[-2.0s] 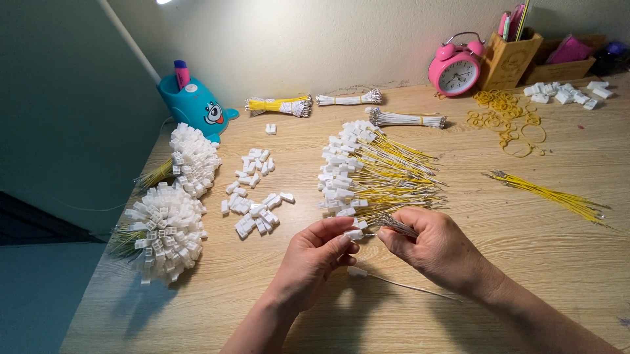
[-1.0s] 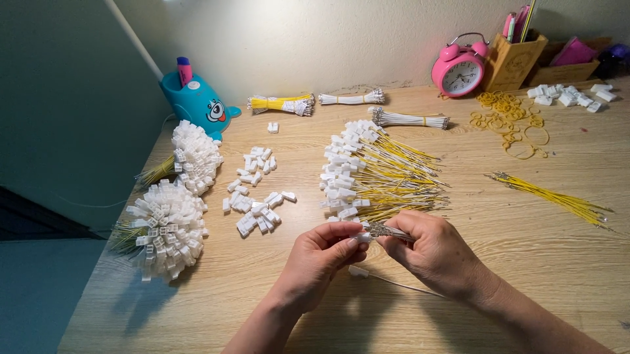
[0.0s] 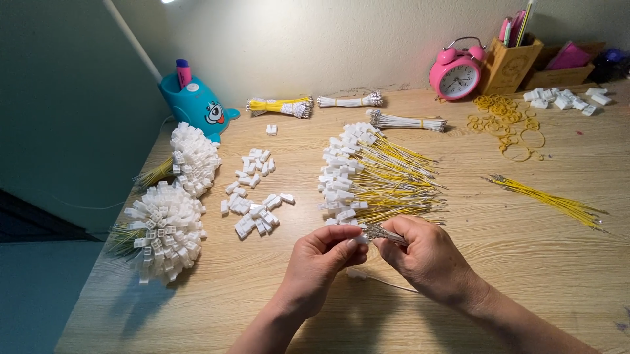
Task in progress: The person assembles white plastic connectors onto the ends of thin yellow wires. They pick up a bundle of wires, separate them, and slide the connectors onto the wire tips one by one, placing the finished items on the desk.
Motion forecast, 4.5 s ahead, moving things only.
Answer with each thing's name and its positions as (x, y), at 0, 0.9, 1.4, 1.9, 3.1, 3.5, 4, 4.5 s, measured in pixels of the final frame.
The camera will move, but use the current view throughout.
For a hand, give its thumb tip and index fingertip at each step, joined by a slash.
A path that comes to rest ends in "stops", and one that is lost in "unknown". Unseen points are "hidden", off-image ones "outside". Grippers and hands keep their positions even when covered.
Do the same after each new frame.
bundle of white wires: (385, 234) (396, 223) (417, 232) (423, 251) (409, 251) (396, 248) stops
white plastic connector: (360, 239) (361, 237) (381, 257) (392, 270) (371, 263) (364, 258) (372, 266) (373, 262)
left hand: (357, 242)/(360, 231) (353, 237)/(356, 227) (371, 247)/(383, 242) (388, 263)/(393, 267) (363, 260)/(368, 249) (356, 257)/(357, 242) (367, 266)/(365, 252) (369, 266)/(368, 247)
right hand: (377, 242)/(389, 250) (382, 228)/(408, 242) (400, 235)/(415, 254) (408, 262)/(438, 277) (397, 261)/(428, 275) (388, 257)/(403, 266) (387, 259)/(399, 270) (390, 256)/(401, 272)

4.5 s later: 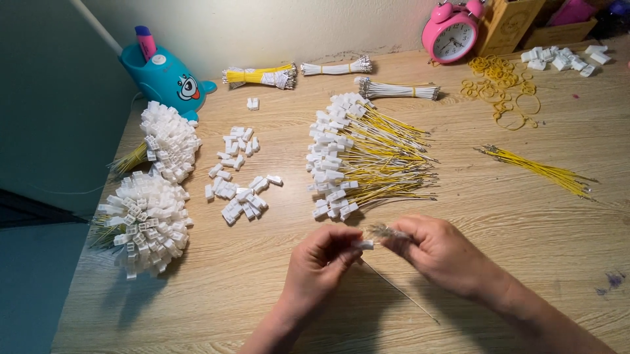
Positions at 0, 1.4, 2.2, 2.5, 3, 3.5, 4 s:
bundle of white wires: (391, 233) (508, 175) (365, 222) (374, 204) (379, 211) (388, 209) (400, 200)
white plastic connector: (364, 244) (361, 305) stops
left hand: (361, 253)/(359, 234) (367, 316)/(369, 298) (345, 191)/(376, 156) (347, 215)/(352, 208) (356, 217)/(355, 222) (361, 219)/(361, 223) (304, 189)/(301, 182)
right hand: (382, 242)/(393, 256) (487, 180)/(465, 182) (374, 239)/(368, 248) (370, 215)/(391, 226) (368, 223)/(379, 232) (371, 221)/(380, 235) (386, 213)/(393, 223)

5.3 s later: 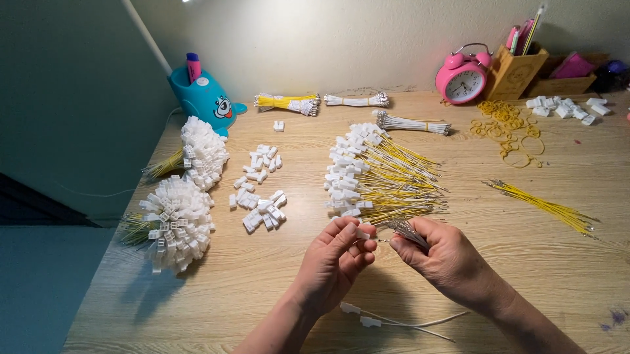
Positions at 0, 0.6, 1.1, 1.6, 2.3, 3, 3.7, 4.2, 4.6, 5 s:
bundle of white wires: (409, 233) (407, 232) (398, 236) (397, 238) (432, 221) (437, 214) (428, 226) (414, 233) (416, 232) (422, 225)
white plastic connector: (361, 234) (363, 233) (369, 237) (371, 240) (368, 255) (361, 284) stops
left hand: (355, 227)/(357, 223) (358, 236)/(361, 223) (367, 242)/(369, 229) (368, 243)/(374, 233) (367, 257)/(373, 252) (282, 218)/(282, 212) (343, 222)/(353, 201) (388, 235)/(386, 241) (383, 232)/(383, 241) (379, 238)/(384, 209)
right hand: (393, 241)/(420, 254) (392, 238)/(421, 251) (387, 243)/(400, 246) (386, 246)/(391, 248) (419, 227)/(407, 235) (422, 224)/(436, 234) (402, 233)/(431, 243) (397, 245)/(405, 254) (398, 245)/(396, 245) (406, 235)/(403, 236)

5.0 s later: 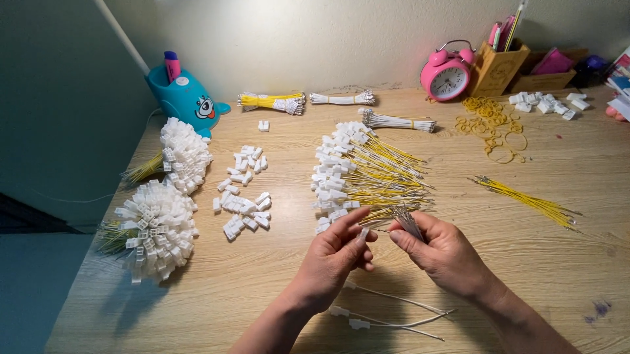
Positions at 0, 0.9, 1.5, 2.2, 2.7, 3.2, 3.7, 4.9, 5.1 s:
bundle of white wires: (408, 224) (408, 232) (403, 239) (398, 243) (391, 252) (469, 193) (449, 204) (438, 216) (434, 221)
white plastic connector: (363, 234) (365, 236) (369, 240) (369, 243) (368, 253) (368, 286) hidden (350, 300) (350, 300)
left hand: (366, 239)/(370, 208) (369, 244)/(371, 230) (370, 248)/(367, 224) (373, 252)/(368, 230) (370, 261)/(368, 236) (369, 286)/(375, 284) (330, 259)/(338, 249) (349, 257)/(353, 250) (269, 194)/(261, 192)
right hand: (394, 235)/(391, 236) (394, 238)/(416, 254) (397, 243)/(394, 243) (390, 249)/(387, 243) (383, 259)/(384, 260) (452, 203)/(438, 202) (431, 211)/(436, 225) (418, 224)/(413, 220) (412, 230)/(408, 227)

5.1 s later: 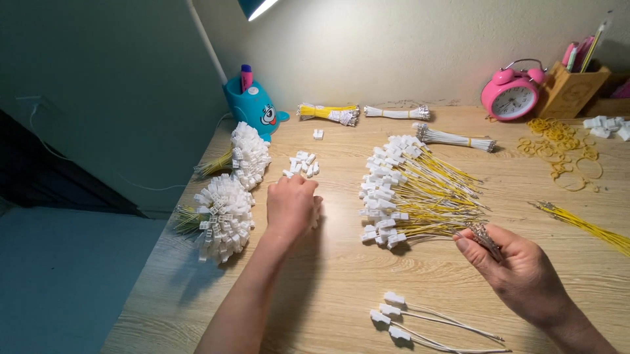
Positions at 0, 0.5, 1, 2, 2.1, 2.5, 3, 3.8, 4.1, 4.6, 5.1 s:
bundle of white wires: (486, 242) (488, 240) (473, 246) (470, 245) (471, 243) (472, 245) (472, 248) (471, 245) (462, 248) (453, 257) (449, 260)
white plastic connector: hidden hidden (381, 219) (397, 229) (399, 231) (406, 235) (417, 236) (417, 236) (421, 239) (423, 246) (425, 250)
left hand: (319, 198)/(311, 195) (322, 193)/(318, 190) (376, 208)/(385, 205) (423, 238)/(421, 244) (421, 237)/(420, 243) (403, 229)/(413, 220) (412, 238)/(414, 225) (412, 239)/(412, 227) (416, 242)/(416, 230) (416, 244)/(418, 237) (419, 249)/(419, 242)
right hand: (461, 248)/(457, 245) (464, 245)/(461, 247) (449, 248)/(458, 266) (451, 245)/(440, 250) (449, 247)/(454, 258) (446, 250)/(447, 253) (450, 252)/(456, 259) (455, 250)/(454, 252) (454, 254)/(455, 255) (446, 262)/(441, 251) (439, 263)/(436, 262)

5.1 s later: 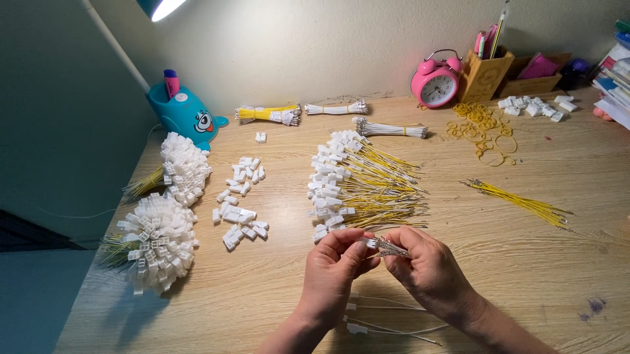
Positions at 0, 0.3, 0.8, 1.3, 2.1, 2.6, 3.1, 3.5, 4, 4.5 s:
bundle of white wires: (393, 249) (408, 230) (407, 232) (411, 231) (409, 240) (422, 233) (419, 232) (414, 235) (411, 238) (404, 247)
white plastic connector: (370, 243) (355, 265) (375, 292) stops
left hand: (364, 243)/(364, 235) (357, 264)/(356, 257) (368, 246)/(369, 235) (375, 233)/(374, 240) (355, 230)/(352, 209) (356, 230)/(358, 220) (357, 231)/(359, 220) (360, 233)/(362, 224) stops
right hand: (383, 254)/(382, 252) (397, 237)/(387, 241) (397, 241)/(406, 256) (391, 242)/(396, 252) (385, 250)/(389, 262) (399, 241)/(404, 250) (399, 240)/(410, 253) (397, 244)/(424, 256) (397, 244)/(417, 257) (397, 252)/(392, 239)

